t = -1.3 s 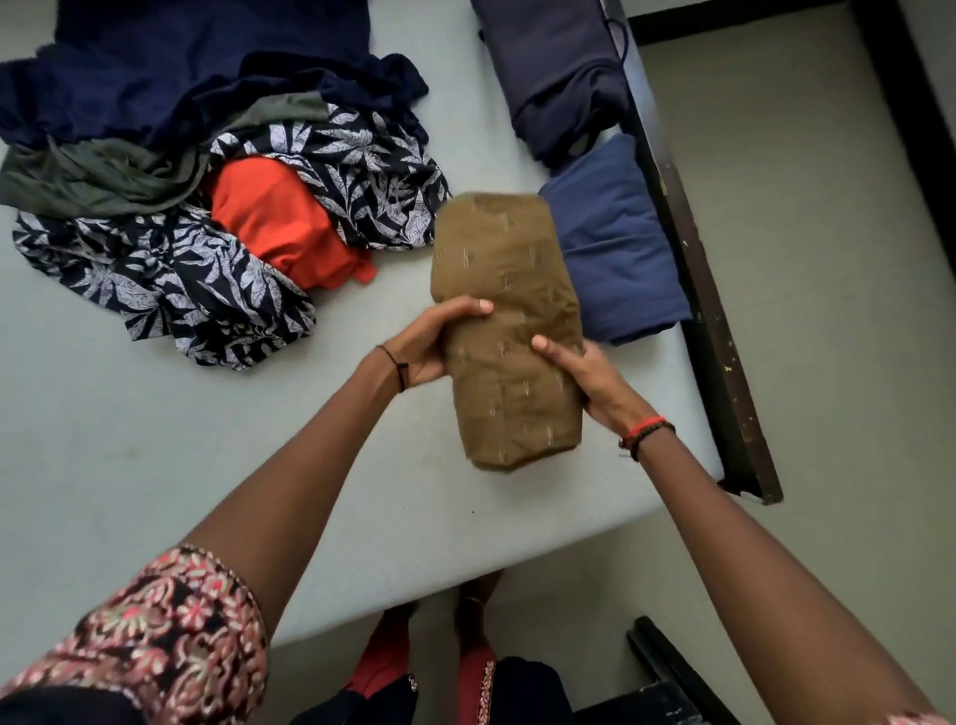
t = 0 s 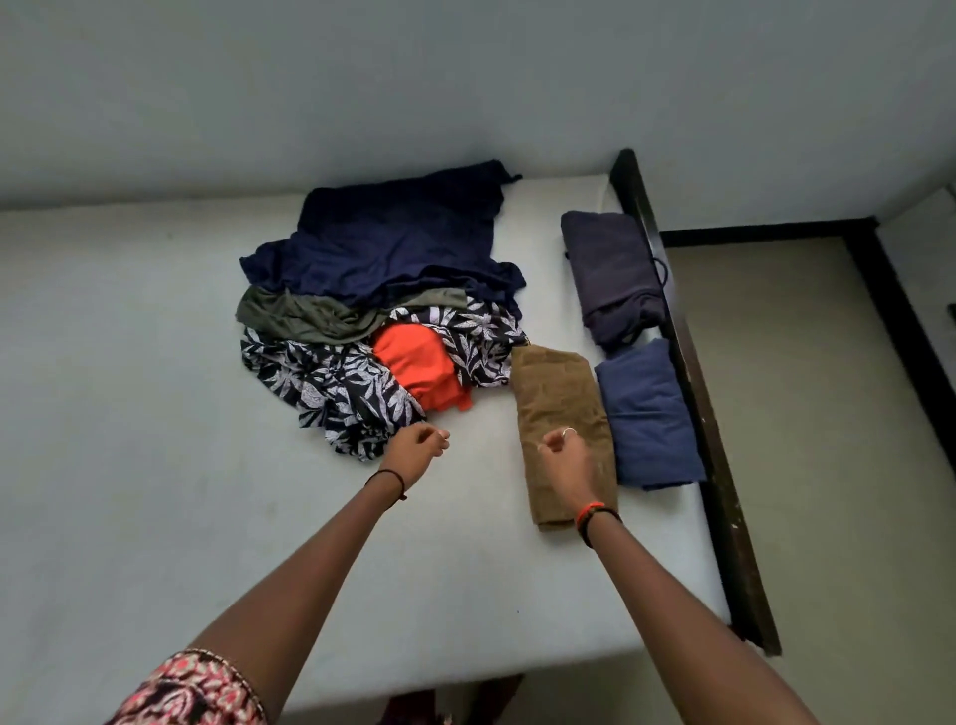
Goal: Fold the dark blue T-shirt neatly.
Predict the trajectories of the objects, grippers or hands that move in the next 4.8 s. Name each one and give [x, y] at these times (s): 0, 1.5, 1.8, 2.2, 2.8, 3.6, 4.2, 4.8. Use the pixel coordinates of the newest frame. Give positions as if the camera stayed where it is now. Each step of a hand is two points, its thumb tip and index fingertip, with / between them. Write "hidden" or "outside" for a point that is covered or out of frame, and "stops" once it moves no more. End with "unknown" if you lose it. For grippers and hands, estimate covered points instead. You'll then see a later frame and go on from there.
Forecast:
dark blue T-shirt: [391, 239] [410, 215] [443, 107] outside outside outside outside outside
left hand: [439, 436]/[446, 442] [378, 209]/[388, 198] outside/[342, 8] unknown
right hand: [546, 447]/[542, 445] [461, 155]/[451, 153] outside unknown

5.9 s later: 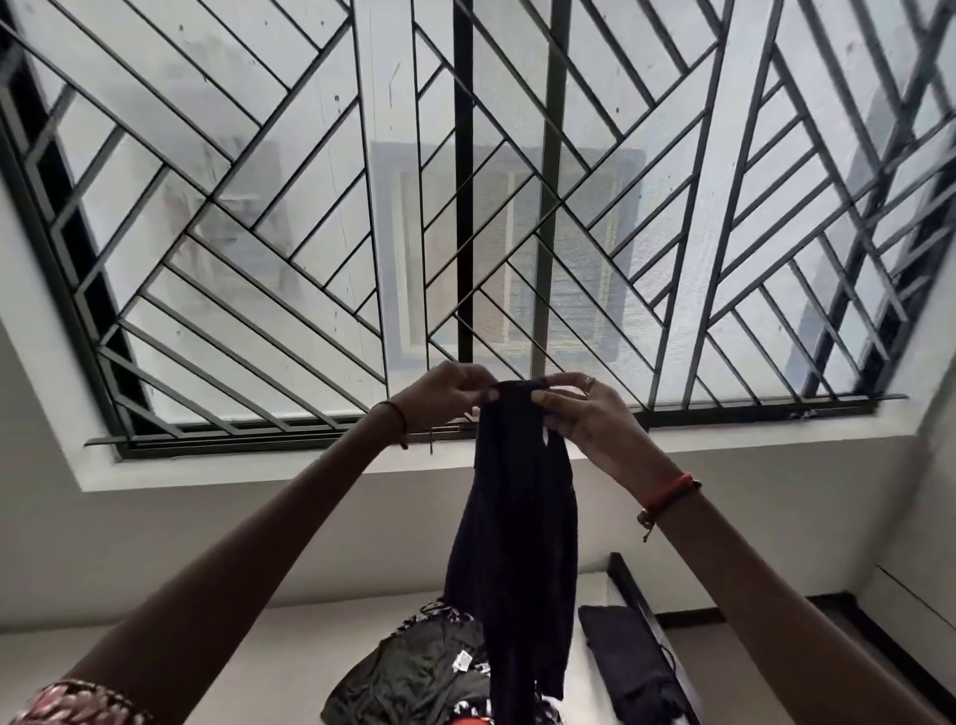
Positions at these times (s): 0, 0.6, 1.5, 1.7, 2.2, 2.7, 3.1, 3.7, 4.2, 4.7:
dark blue T-shirt: [517, 546] [459, 550] [465, 502] [482, 493] [529, 506] [508, 539] [489, 534] [518, 535] [506, 524] [491, 471]
left hand: [491, 399]/[497, 401] [505, 405]/[505, 396] [412, 347]/[424, 345] [417, 343]/[426, 341] [429, 343]/[438, 342] [450, 373]/[440, 384] [491, 390]/[488, 400] [496, 389]/[498, 386] [519, 364]/[503, 382] [492, 304]/[491, 323]
right hand: [535, 397]/[537, 378] [526, 384]/[532, 389] [573, 405]/[566, 397] [575, 397]/[561, 380] [608, 369]/[617, 365] [567, 388]/[572, 390] [506, 395]/[513, 396] [500, 379]/[500, 381] [525, 362]/[512, 359] [546, 430]/[557, 420]

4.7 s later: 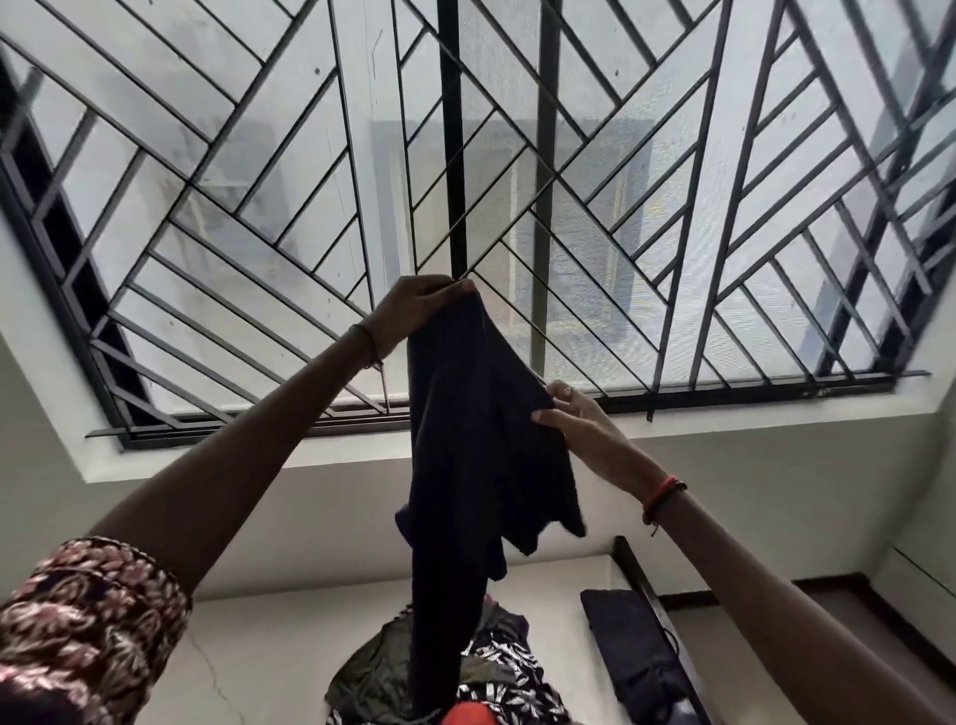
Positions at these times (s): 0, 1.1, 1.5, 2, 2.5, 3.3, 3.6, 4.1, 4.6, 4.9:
dark blue T-shirt: [471, 463] [442, 466] [420, 463] [453, 490] [489, 509] [449, 661] [414, 724] [473, 722] outside outside
left hand: [470, 286]/[469, 307] [444, 254]/[429, 284] [374, 285]/[351, 314] [353, 374]/[351, 383] [411, 404]/[404, 402] [363, 529]/[361, 537] [346, 536]/[330, 559] [395, 550]/[398, 555] outside outside
right hand: [528, 420]/[541, 409] [469, 502]/[486, 523] [532, 494]/[539, 495] [608, 423]/[592, 402] [636, 435]/[632, 427] [652, 619]/[650, 622] [669, 682]/[662, 689] [693, 681]/[692, 687] outside outside

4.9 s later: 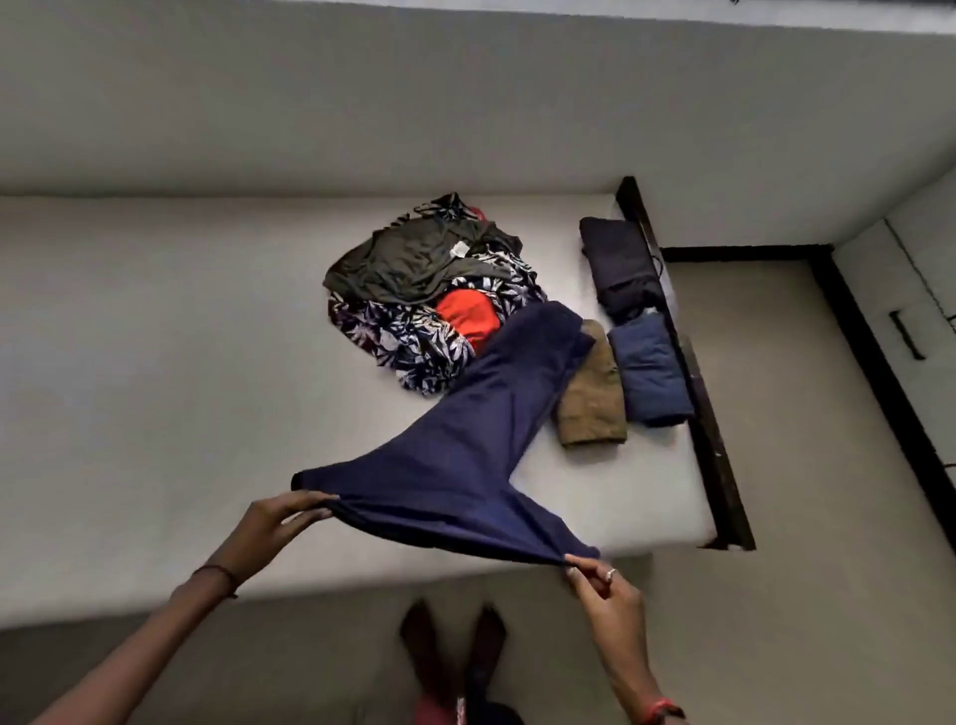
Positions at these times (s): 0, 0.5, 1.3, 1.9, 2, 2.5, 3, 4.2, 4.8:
dark blue T-shirt: [471, 448] [423, 502] [440, 474] [435, 470] [433, 469] [416, 492] [446, 462] [460, 462] [435, 506]
left hand: [331, 510]/[341, 501] [291, 632]/[290, 627] [291, 587]/[277, 584] [285, 566]/[270, 578] [288, 559]/[276, 570] [355, 481]/[371, 501] [361, 486]/[376, 530] [371, 537]/[394, 505] [362, 564]/[373, 572]
right hand: [565, 580]/[561, 566] [502, 623]/[496, 609] [431, 450]/[431, 443] [319, 582]/[321, 528] [315, 573]/[310, 529] [311, 612]/[311, 560] [404, 505]/[401, 509] [404, 549]/[410, 522] [390, 606]/[389, 567]

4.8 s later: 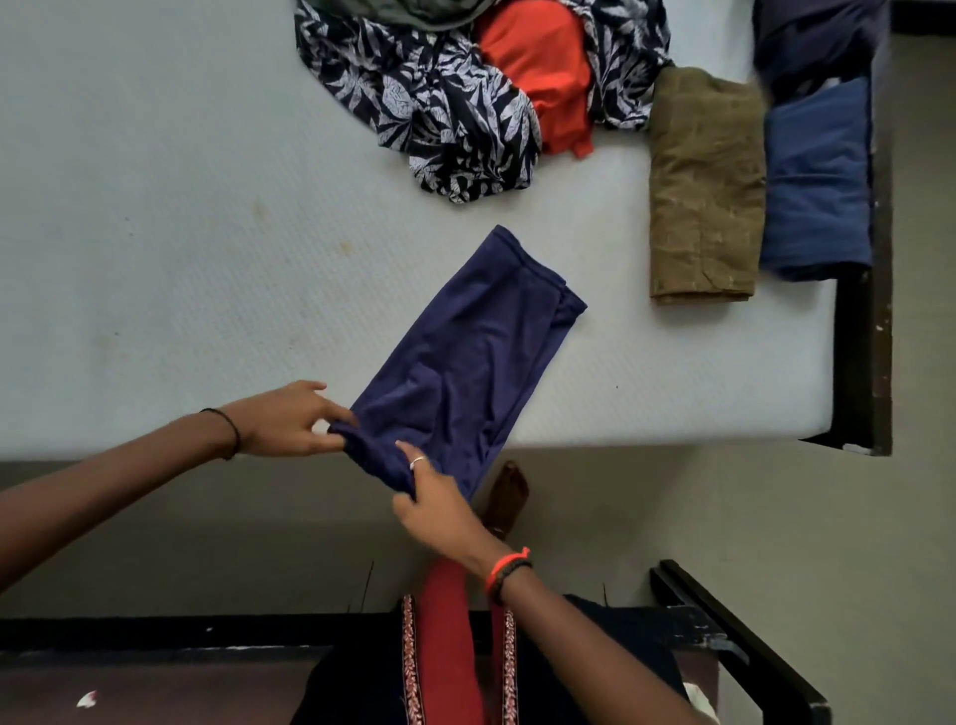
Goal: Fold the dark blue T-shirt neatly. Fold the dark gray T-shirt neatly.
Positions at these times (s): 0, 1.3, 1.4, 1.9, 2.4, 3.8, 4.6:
dark blue T-shirt: [466, 366] [487, 332] [487, 329] [510, 301] [509, 296] [578, 243] [601, 242]
left hand: [354, 444]/[374, 448] [398, 387]/[434, 353] [399, 379]/[431, 355] [476, 236]/[477, 228] [462, 304]/[465, 323] [566, 270]/[545, 253] [551, 246]/[556, 256]
right hand: [398, 492]/[398, 439] [470, 441]/[476, 395] [471, 440]/[469, 386] [583, 294]/[575, 285] [542, 267]/[567, 266] [613, 258]/[623, 249] [650, 257]/[662, 235]

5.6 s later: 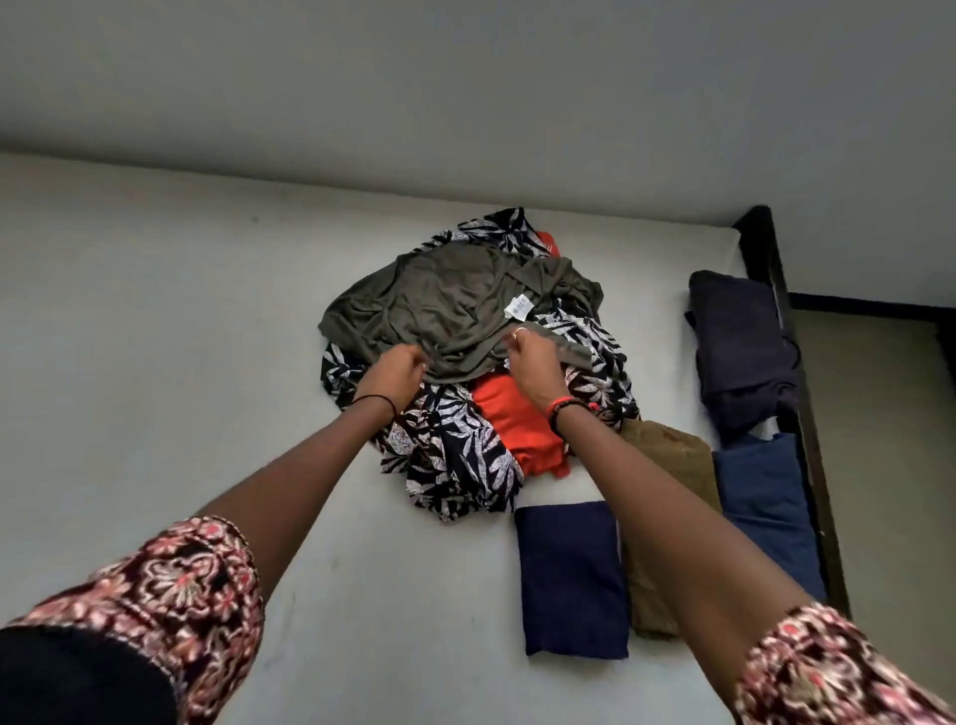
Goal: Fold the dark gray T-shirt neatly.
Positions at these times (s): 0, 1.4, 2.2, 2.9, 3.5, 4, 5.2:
dark gray-green T-shirt: [448, 306] [565, 159] hidden outside hidden outside hidden
right hand: [518, 349]/[507, 351] outside unknown

